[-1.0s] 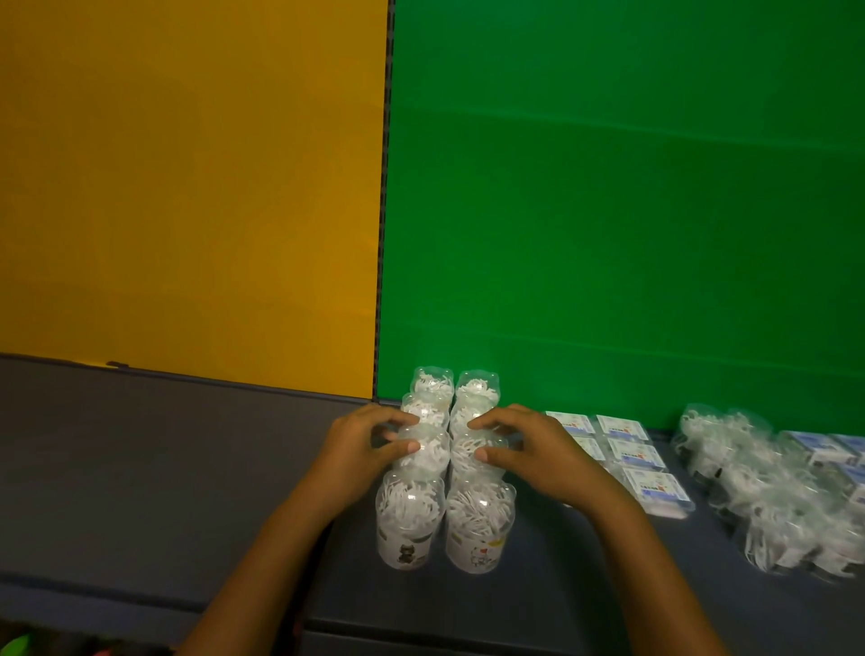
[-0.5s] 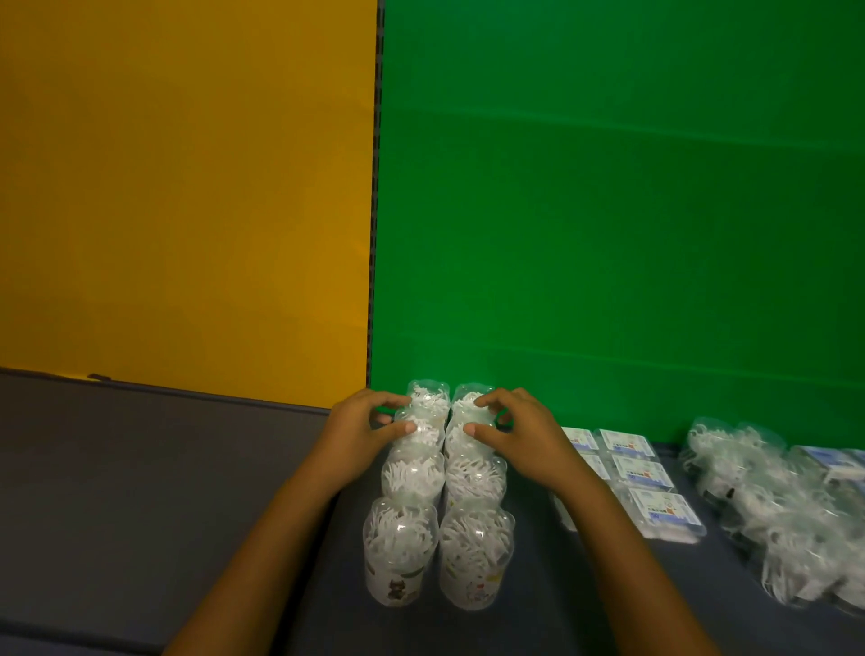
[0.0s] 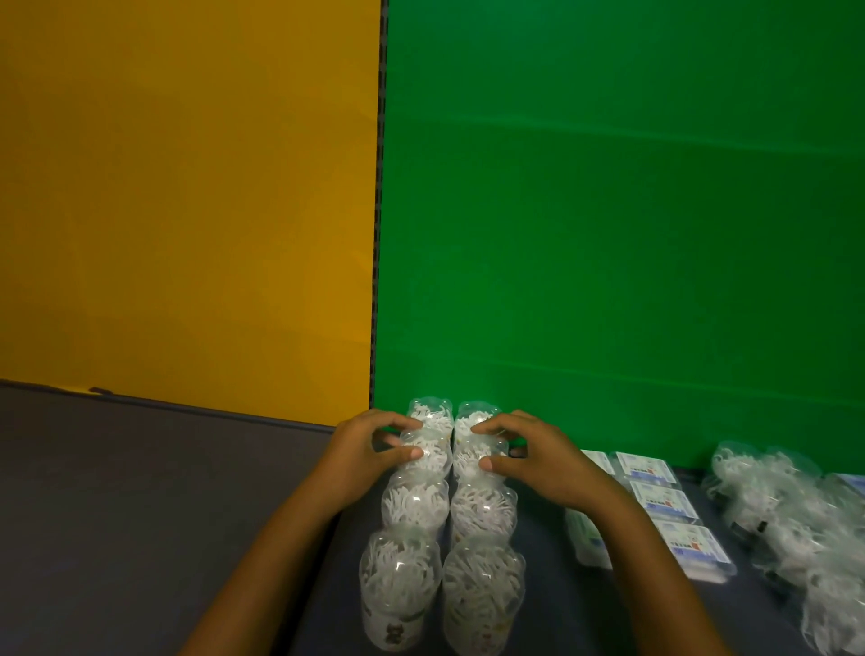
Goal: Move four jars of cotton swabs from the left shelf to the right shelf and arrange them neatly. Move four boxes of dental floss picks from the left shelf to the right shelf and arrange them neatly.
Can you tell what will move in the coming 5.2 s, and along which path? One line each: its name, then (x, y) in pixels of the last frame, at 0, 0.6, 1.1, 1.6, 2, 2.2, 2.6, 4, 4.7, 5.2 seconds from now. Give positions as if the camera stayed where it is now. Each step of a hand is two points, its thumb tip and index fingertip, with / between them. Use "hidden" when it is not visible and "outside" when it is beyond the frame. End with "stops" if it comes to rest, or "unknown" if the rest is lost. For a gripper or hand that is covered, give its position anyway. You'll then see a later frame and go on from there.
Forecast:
left hand: (420, 451)/(420, 424) (420, 414)/(419, 392) (397, 415)/(393, 392) (400, 605)/(403, 529) (417, 611)/(411, 521) (465, 578)/(448, 494) (689, 570)/(663, 489) (631, 554)/(619, 484) (617, 554)/(579, 480) (717, 560)/(685, 492)
right hand: (481, 460)/(473, 428) (483, 418)/(480, 399) (502, 424)/(500, 400) (473, 602)/(477, 540) (490, 606)/(495, 533) (564, 588)/(568, 526) (687, 575)/(677, 503) (672, 572)/(660, 480) (688, 563)/(671, 491) (813, 544)/(798, 489)

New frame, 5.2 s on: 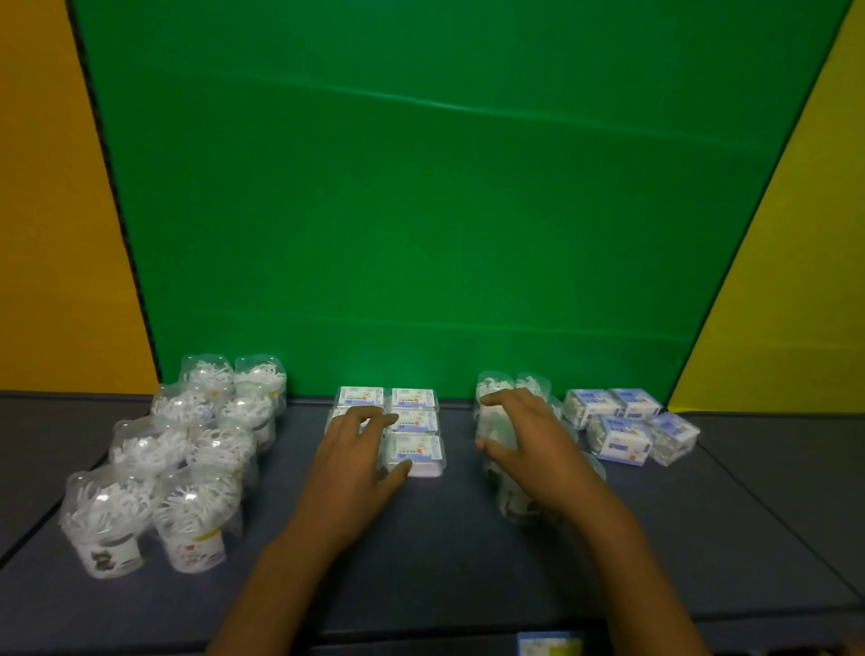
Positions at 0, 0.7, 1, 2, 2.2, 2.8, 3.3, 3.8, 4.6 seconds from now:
blue and white floss pick box: (670, 437) (670, 437) (670, 437) (670, 437) (670, 437) (670, 437) (670, 437) (659, 439) (632, 428)
left hand: (408, 459)/(396, 409) (543, 504)/(538, 475) (537, 500)/(539, 470) (506, 425)/(508, 411) (510, 408)/(505, 391) (500, 380)/(491, 366) (502, 382)/(484, 366) (623, 397)/(613, 374) (631, 447)/(599, 401)
right hand: (478, 436)/(479, 395) (591, 493)/(578, 459) (582, 492)/(578, 456) (575, 418)/(563, 403) (563, 410)/(551, 394) (545, 382)/(536, 375) (547, 388)/(539, 374) (680, 424)/(651, 408) (663, 444)/(653, 398)

